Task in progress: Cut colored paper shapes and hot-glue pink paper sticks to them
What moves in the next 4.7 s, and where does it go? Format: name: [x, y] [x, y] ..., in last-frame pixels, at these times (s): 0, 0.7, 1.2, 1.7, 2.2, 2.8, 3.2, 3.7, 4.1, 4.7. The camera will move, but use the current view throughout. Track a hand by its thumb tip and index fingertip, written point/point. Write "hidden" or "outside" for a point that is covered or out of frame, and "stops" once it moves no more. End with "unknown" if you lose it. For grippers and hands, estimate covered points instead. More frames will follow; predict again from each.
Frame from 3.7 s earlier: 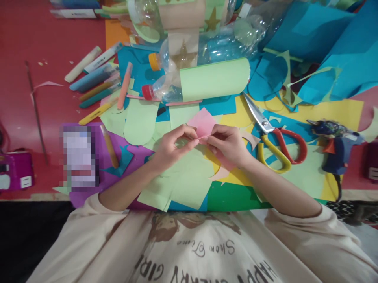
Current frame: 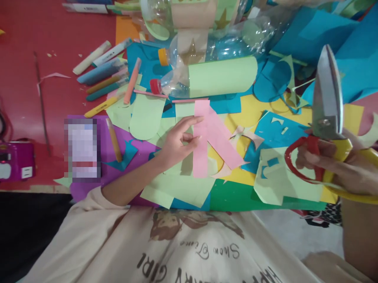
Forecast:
pink paper strip piece: [201, 141] [205, 148] [206, 154] [205, 155] [205, 157] [204, 161] [202, 156] [201, 151] [201, 142] [201, 132]
pink paper strip piece: hidden hidden hidden hidden hidden hidden [204, 114] [198, 110] [198, 109] [197, 105]
red and yellow scissors: [284, 138] [263, 151] [256, 150] [256, 149] [256, 150] [257, 150] [262, 146] [270, 138] stops
left hand: [202, 138]/[206, 120] [203, 144]/[211, 122] [205, 150]/[216, 129] [206, 151]/[217, 130] [206, 151]/[217, 130] [206, 150]/[216, 130] [203, 141]/[207, 118] [202, 137]/[203, 112] [202, 136]/[204, 112] [200, 134]/[201, 107]

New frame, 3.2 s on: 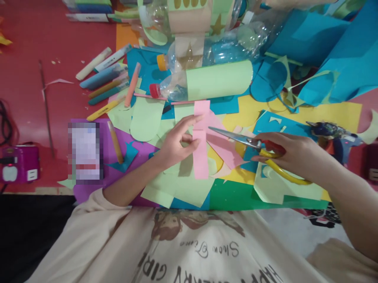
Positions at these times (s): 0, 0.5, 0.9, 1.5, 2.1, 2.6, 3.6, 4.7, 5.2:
pink paper strip piece: [200, 156] [200, 151] [199, 143] [199, 133] [204, 138] [203, 142] [207, 133] stops
pink paper strip piece: [201, 115] [196, 111] [196, 111] [194, 106] [199, 112] [202, 115] [195, 129] stops
red and yellow scissors: [260, 145] [266, 137] stops
large pink paper offcut: [222, 142] [222, 142] [222, 142] [222, 142] [227, 115] stops
left hand: [201, 141]/[205, 118] [200, 137]/[200, 113] [201, 137]/[201, 113] [199, 134]/[198, 108] [206, 141]/[204, 114] [203, 141]/[207, 116] [194, 132]/[197, 131] [191, 143]/[201, 138] [191, 143]/[201, 136]
right hand: [253, 153]/[251, 141] [262, 150]/[260, 140] [203, 151]/[199, 146] [205, 141]/[205, 138] [208, 142]/[210, 134] [206, 141]/[215, 135] [213, 135]/[206, 134] [208, 140]/[199, 134] [208, 141]/[199, 134]

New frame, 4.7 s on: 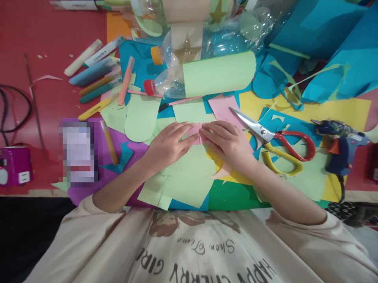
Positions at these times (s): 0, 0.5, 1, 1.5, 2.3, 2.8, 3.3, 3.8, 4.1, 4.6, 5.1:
white marker pen: hidden hidden hidden hidden hidden [144, 118] [239, 109] [273, 88] [324, 78] [232, 126] [232, 131]
black marker cap: hidden hidden hidden hidden hidden hidden [228, 95] [261, 123] [249, 123] stops
rounded light green paper: [142, 118] [142, 118] [142, 118] [142, 118] [142, 118] [131, 113] [155, 124] stops
pink paper stick: [144, 94] [144, 94] [144, 94] [144, 94] [144, 94] [138, 91] [166, 105] stops
left hand: [189, 144]/[200, 137] [189, 143]/[200, 136] [190, 145]/[200, 137] [192, 146]/[201, 140] [197, 153]/[200, 146] [196, 152]/[197, 148] [196, 153]/[200, 149] [197, 153]/[200, 147] [198, 153]/[202, 144] [191, 142]/[202, 138] [196, 145]/[202, 143]
right hand: [207, 141]/[197, 133] [207, 141]/[198, 133] [206, 141]/[198, 133] [206, 142]/[198, 133] [188, 121]/[183, 126] [155, 113]/[152, 119] [242, 120]/[240, 124] [264, 105]/[261, 108] [314, 82]/[308, 90] [221, 117]/[212, 112] [216, 128]/[206, 119]

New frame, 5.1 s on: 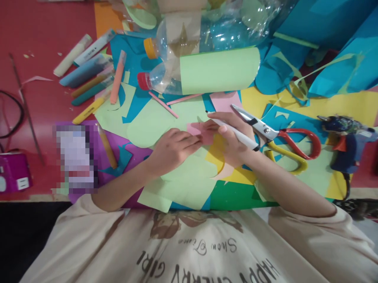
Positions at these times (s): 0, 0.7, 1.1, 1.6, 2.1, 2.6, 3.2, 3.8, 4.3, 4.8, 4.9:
white marker pen: [234, 132] [245, 132] [234, 136] [229, 137] [236, 134] [236, 134] [243, 134] [243, 134] [243, 134] [250, 132] [248, 131]
left hand: [195, 146]/[202, 143] [192, 147]/[203, 143] [192, 147]/[203, 143] [193, 148]/[203, 144] [192, 148]/[204, 143] [193, 147]/[205, 141] [193, 147]/[204, 142] [193, 147]/[204, 142] [194, 147]/[204, 142] [195, 153]/[205, 142] [197, 158]/[204, 142]
right hand: [217, 129]/[205, 119] [227, 126]/[217, 117] [208, 132]/[213, 133] [206, 134]/[206, 134] [210, 129]/[213, 132] [210, 129]/[213, 132] [218, 127]/[224, 132] [219, 127]/[226, 132] [220, 129]/[228, 133] [223, 124]/[229, 131] [222, 123]/[225, 127]

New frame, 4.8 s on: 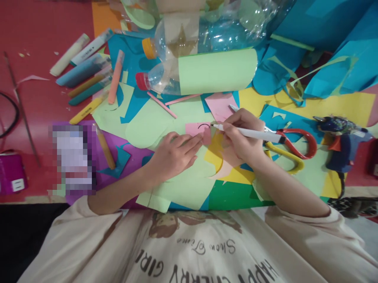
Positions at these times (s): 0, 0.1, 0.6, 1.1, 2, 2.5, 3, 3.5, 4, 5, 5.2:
white marker pen: [248, 133] [246, 132] [215, 134] [214, 136] [221, 133] [226, 134] [256, 126] [264, 124] [271, 129] [232, 132] [229, 135]
black marker cap: [249, 123] [249, 123] [249, 123] [249, 123] [249, 123] [249, 123] [249, 123] [249, 124] [239, 132] [194, 136] [196, 139]
left hand: [194, 153]/[203, 143] [195, 158]/[202, 142] [196, 164]/[200, 144] [196, 164]/[199, 145] [196, 164]/[199, 145] [197, 163]/[199, 146] [196, 163]/[202, 142] [200, 156]/[202, 141] [201, 143]/[204, 137] [196, 140]/[193, 134] [197, 144]/[195, 139]
right hand: [221, 124]/[227, 131] [220, 123]/[223, 127] [200, 132]/[201, 132] [197, 134]/[198, 135] [205, 131]/[207, 132] [208, 131]/[212, 135] [238, 116]/[229, 115] [244, 130]/[247, 119] [235, 137]/[258, 125] [224, 125]/[218, 132] [218, 132]/[216, 137]

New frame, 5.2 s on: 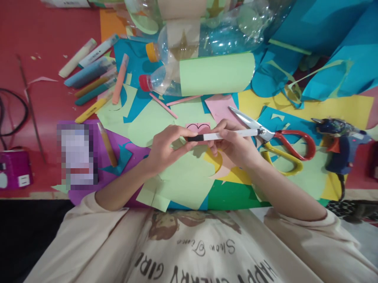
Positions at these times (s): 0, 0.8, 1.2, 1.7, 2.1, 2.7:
pink paper strip piece: [204, 130] [204, 130] [204, 136] [208, 139] [205, 142] [200, 146]
white marker pen: [228, 135] [166, 125] [150, 132] stops
black marker cap: [196, 138] [133, 107] [139, 112] stops
left hand: [196, 143]/[195, 138] [131, 100]/[148, 113] [154, 107]/[156, 96] [200, 147]/[190, 151] [199, 149]/[191, 156] [203, 151]/[203, 164]
right hand: [217, 131]/[215, 136] [207, 140]/[207, 141] [206, 137]/[205, 129] [206, 141]/[213, 126] [210, 132]/[215, 133] [237, 146]/[230, 133]

